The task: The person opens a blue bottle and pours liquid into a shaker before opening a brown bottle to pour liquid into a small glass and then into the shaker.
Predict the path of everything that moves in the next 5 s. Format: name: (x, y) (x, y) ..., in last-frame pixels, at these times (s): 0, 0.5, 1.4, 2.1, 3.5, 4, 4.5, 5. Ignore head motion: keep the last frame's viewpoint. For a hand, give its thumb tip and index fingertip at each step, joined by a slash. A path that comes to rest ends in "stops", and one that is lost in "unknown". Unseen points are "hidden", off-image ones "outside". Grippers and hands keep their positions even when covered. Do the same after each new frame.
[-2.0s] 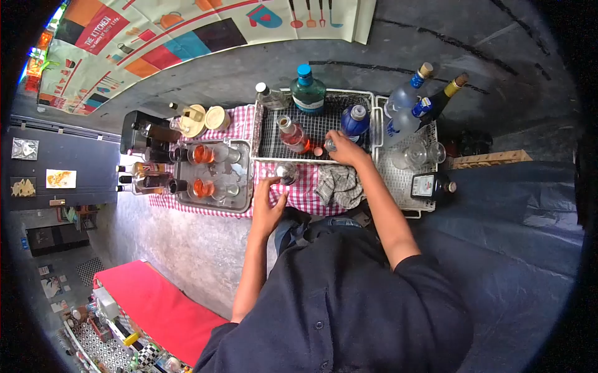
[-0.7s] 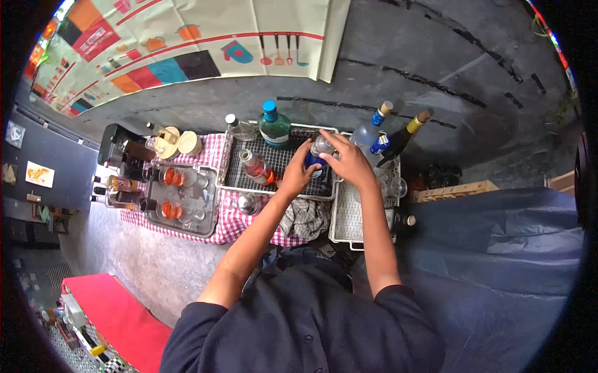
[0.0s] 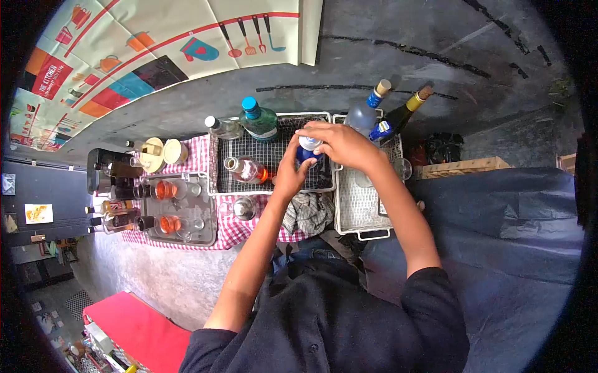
right hand: (320, 149)/(298, 131) (304, 153)/(315, 127) (322, 153)/(322, 120) (302, 150)/(310, 123) (333, 182)/(344, 142) (312, 153)/(304, 119) (305, 149)/(304, 124) (295, 145)/(293, 132)

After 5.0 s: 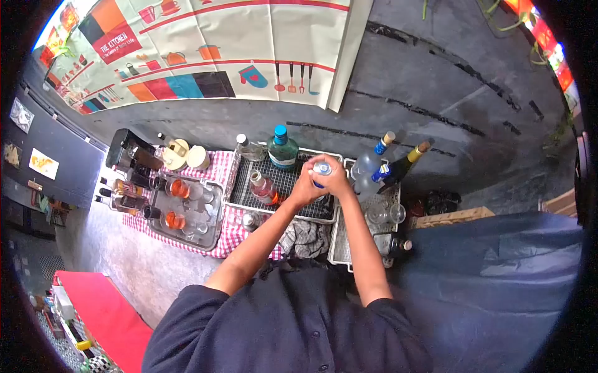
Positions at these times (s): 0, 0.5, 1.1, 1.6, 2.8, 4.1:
blue glass bottle: (319, 183) (318, 182) (317, 182) (333, 185) (183, 188) (200, 142)
clear and silver bottle cap: (321, 169) (323, 174) (323, 170) (369, 174) (210, 147) (211, 126)
left hand: (331, 187)/(318, 161) (327, 182)/(319, 168) (326, 190)/(308, 159) (334, 214)/(319, 156) (189, 211)/(181, 196) (165, 204)/(165, 198)
right hand: (310, 173)/(311, 162) (312, 168)/(317, 164) (307, 171)/(315, 162) (339, 180)/(351, 159) (164, 192)/(173, 158) (190, 150)/(205, 130)

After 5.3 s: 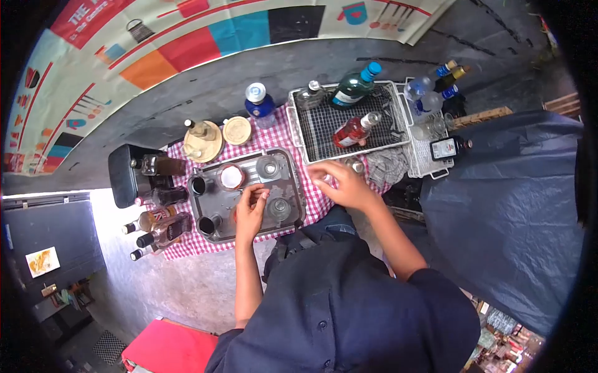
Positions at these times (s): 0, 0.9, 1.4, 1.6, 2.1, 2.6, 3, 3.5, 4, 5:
small cream screw cap: hidden (357, 138) (370, 131) (384, 124) (381, 115) (375, 116) stops
left hand: (265, 194)/(263, 187) (360, 166)/(355, 151) (375, 145)/(360, 124) (379, 131)/(369, 109) (377, 126)/(370, 111) (370, 127)/(366, 109) (371, 127)/(365, 112) (370, 128)/(366, 114) stops
right hand: (316, 184)/(309, 170) (355, 149)/(358, 133) (369, 135)/(367, 127) (385, 128)/(381, 120) (380, 125)/(378, 110) (376, 125)/(375, 108) (373, 121)/(367, 106) (370, 123)/(372, 106) (376, 125)/(375, 100) (376, 125)/(375, 104)

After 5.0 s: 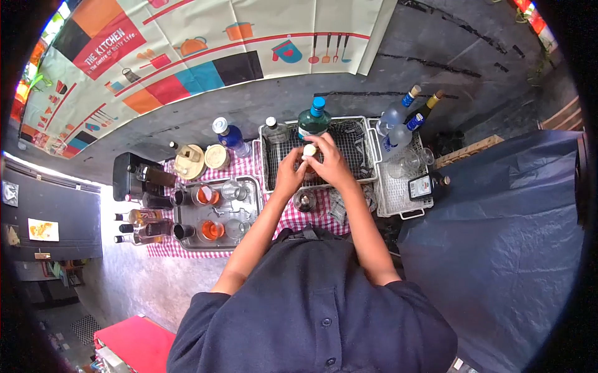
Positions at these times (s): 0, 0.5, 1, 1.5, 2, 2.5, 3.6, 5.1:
bottle of red liquor: (308, 166) (310, 166) (309, 166) (307, 166) (305, 165) (283, 149) (275, 145) (275, 145)
small cream screw cap: (309, 150) (308, 152) (307, 150) (308, 151) (307, 153) (288, 133) (265, 129) (265, 129)
steel shaker cup: (305, 200) (305, 200) (305, 200) (305, 200) (305, 200) (305, 200) (305, 200) (326, 215)
steel shaker lid: (305, 200) (305, 200) (305, 200) (305, 200) (305, 200) (305, 200) (305, 200) (340, 195)
left hand: (308, 161)/(305, 151) (306, 162)/(302, 154) (307, 163)/(302, 150) (302, 170)/(293, 155) (278, 193)/(272, 177) (272, 208)/(270, 196) (263, 224)/(264, 216) (342, 225)/(313, 199)
right hand: (308, 157)/(307, 137) (313, 159)/(307, 143) (310, 157)/(307, 147) (300, 164)/(304, 152) (300, 165)/(300, 151) (280, 146)/(279, 135) (310, 208)/(323, 183) (329, 212)/(331, 191)

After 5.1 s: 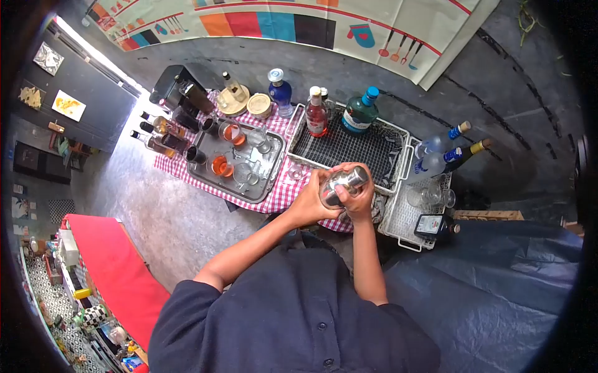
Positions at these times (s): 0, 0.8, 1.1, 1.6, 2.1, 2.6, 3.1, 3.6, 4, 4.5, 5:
steel shaker cup: (332, 193) (323, 189) (324, 184) stops
steel shaker lid: (353, 178) (363, 195) (364, 198) (351, 191) (348, 190) stops
left hand: (341, 210)/(327, 174) (325, 202)/(318, 176) (326, 197)/(319, 171) (323, 193)/(319, 165) (321, 198)/(314, 169) (318, 195)/(308, 171) (309, 193)/(302, 180) (222, 199)/(221, 192) (145, 143)/(139, 137) (156, 128)/(152, 123) (157, 126)/(156, 129)
right hand: (336, 187)/(347, 170) (359, 196)/(369, 187) (361, 201)/(372, 190) (349, 198)/(357, 185) (345, 197)/(358, 180) (351, 206)/(358, 196) (337, 205)/(339, 197) (284, 208)/(284, 201) (217, 185)/(220, 177) (188, 185)/(192, 176) (179, 187)/(184, 180)

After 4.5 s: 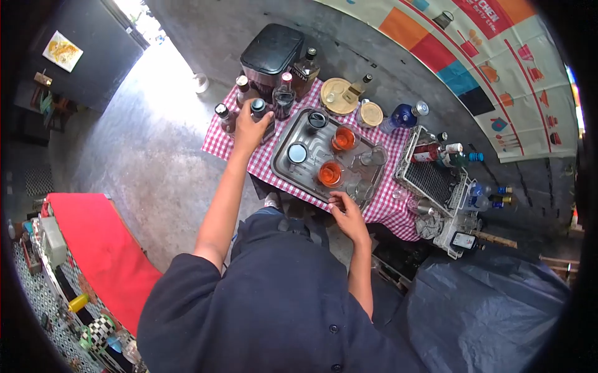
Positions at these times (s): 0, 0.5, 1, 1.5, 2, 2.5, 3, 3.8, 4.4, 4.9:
brownish Vibe bottle with black cap: (263, 126) (264, 132) (256, 124) (304, 158) (353, 181) (390, 197) (415, 210) (420, 214) (421, 201) (415, 196)
left hand: (271, 113)/(258, 101) (272, 111)/(266, 113) (264, 80)/(258, 86) (327, 86)/(323, 93) (415, 113)/(412, 126) (450, 132)/(439, 149) (468, 186)/(470, 184) (466, 202)/(465, 190) (450, 186)/(449, 175) (446, 167)/(436, 160)
right hand: (330, 206)/(331, 195) (311, 207)/(315, 196) (307, 196)/(311, 181) (321, 206)/(327, 156) (364, 221)/(353, 174) (396, 235)/(399, 192) (418, 245)/(424, 204) (426, 244)/(437, 208) (429, 228)/(452, 202) (421, 223)/(448, 198)

